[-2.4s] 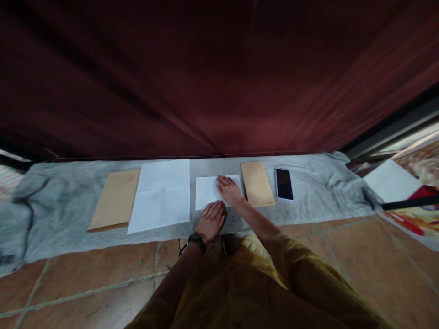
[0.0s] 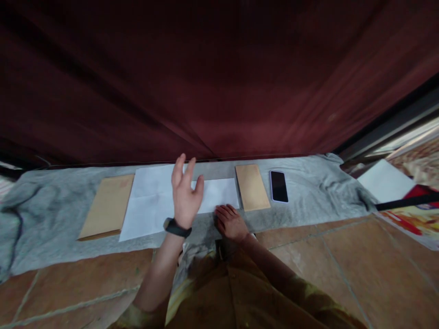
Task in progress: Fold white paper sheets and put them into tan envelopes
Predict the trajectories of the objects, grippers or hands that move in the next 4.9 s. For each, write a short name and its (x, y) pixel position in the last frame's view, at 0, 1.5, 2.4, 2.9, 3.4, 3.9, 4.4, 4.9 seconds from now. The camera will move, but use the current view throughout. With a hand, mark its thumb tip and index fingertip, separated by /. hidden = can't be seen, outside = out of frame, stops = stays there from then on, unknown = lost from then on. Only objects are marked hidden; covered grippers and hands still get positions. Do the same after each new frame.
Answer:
left hand: (201, 178)/(195, 160) (214, 192)/(216, 184) (212, 209)/(218, 198) (212, 208)/(219, 198) (216, 207)/(218, 197) (215, 196)/(217, 188) (215, 196)/(216, 187) (213, 223)/(214, 211)
right hand: (218, 222)/(213, 213) (219, 223)/(214, 212) (222, 221)/(215, 213) (199, 239)/(201, 236) (213, 227)/(209, 226) (217, 225)/(213, 213) (214, 224)/(212, 212) (219, 223)/(215, 213)

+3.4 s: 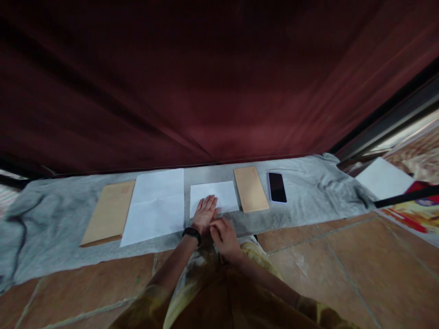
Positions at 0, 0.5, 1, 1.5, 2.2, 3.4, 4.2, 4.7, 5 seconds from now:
left hand: (216, 210)/(218, 200) (215, 199)/(216, 191) (214, 199)/(215, 190) (213, 226)/(213, 214) (219, 224)/(217, 212) (221, 227)/(220, 215) (209, 233)/(201, 218) (209, 232)/(200, 218) (203, 226)/(199, 215)
right hand: (213, 229)/(209, 228) (216, 228)/(213, 215) (214, 227)/(212, 214) (219, 225)/(214, 216) (226, 219)/(220, 212) (216, 205)/(213, 196) (221, 223)/(216, 212) (220, 224)/(217, 212) (223, 228)/(218, 216)

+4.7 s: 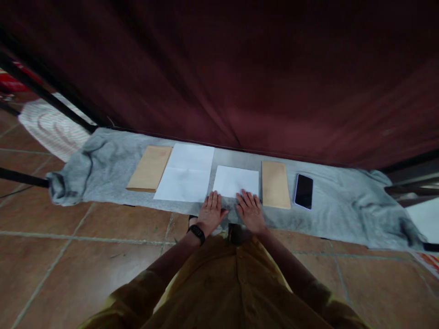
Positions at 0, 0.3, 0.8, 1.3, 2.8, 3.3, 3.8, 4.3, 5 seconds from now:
left hand: (226, 211)/(220, 196) (222, 203)/(220, 193) (217, 191)/(214, 182) (223, 185)/(219, 188) (223, 197)/(226, 187) (225, 190)/(223, 184) (221, 183)/(219, 179) (221, 189)/(218, 178) (221, 188)/(219, 174)
right hand: (238, 207)/(236, 195) (239, 211)/(237, 199) (239, 211)/(237, 200) (241, 210)/(239, 198) (252, 203)/(253, 200) (252, 195)/(250, 199) (250, 187)/(250, 186) (249, 196)/(250, 186) (249, 195)/(251, 184)

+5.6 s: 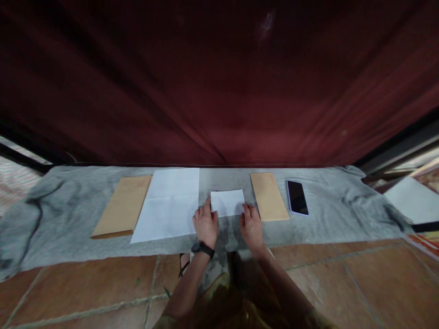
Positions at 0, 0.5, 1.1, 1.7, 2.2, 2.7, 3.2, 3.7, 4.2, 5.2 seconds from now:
left hand: (214, 212)/(208, 199) (219, 221)/(223, 212) (224, 227)/(223, 216) (222, 229)/(222, 217) (222, 228)/(224, 217) (223, 227)/(225, 215) (223, 228)/(224, 215) (224, 226)/(223, 214) (243, 209)/(241, 198) (228, 232)/(219, 217)
right hand: (244, 215)/(242, 205) (243, 214)/(241, 206) (233, 225)/(232, 213) (213, 213)/(210, 206) (214, 204)/(212, 196) (235, 215)/(234, 204) (237, 227)/(235, 214) (241, 225)/(238, 213) stops

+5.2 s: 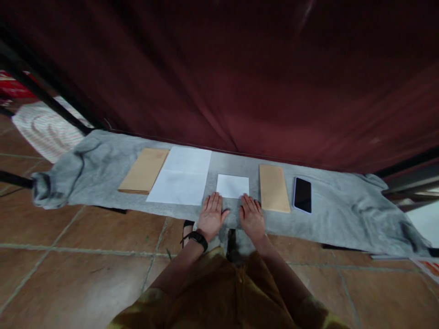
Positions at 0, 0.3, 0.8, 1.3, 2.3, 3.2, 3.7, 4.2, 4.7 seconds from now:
folded white paper sheet: (233, 186) (232, 187) (232, 187) (232, 187) (232, 186) (228, 179) (229, 193) stops
left hand: (228, 211)/(222, 197) (228, 213)/(224, 198) (228, 212)/(224, 199) (228, 211)/(225, 199) (230, 200)/(231, 192) (226, 184)/(229, 183) (227, 208)/(230, 210) (237, 218)/(238, 205) (236, 219)/(241, 204)
right hand: (242, 209)/(241, 197) (230, 201)/(226, 193) (220, 195)/(216, 190) (220, 191)/(216, 183) (242, 203)/(248, 191) (246, 194)/(243, 191) (244, 205)/(242, 199) stops

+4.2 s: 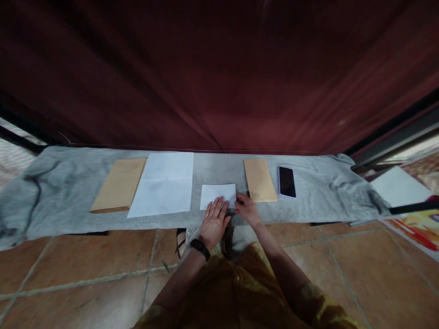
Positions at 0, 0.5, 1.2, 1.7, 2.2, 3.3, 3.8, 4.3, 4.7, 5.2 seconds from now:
left hand: (228, 217)/(229, 203) (228, 217)/(230, 202) (229, 220)/(231, 205) (221, 220)/(216, 204) (220, 210)/(221, 197) (226, 197)/(224, 187) (220, 200)/(211, 188) (222, 203)/(220, 191) (223, 204)/(220, 191) (218, 211)/(214, 197)
right hand: (236, 204)/(232, 198) (235, 202)/(234, 196) (234, 202)/(230, 195) (227, 218)/(225, 203) (227, 218)/(225, 203) (231, 201)/(230, 190) (231, 200)/(230, 190) (231, 197)/(229, 188) (227, 199)/(229, 187) (227, 198)/(229, 187)

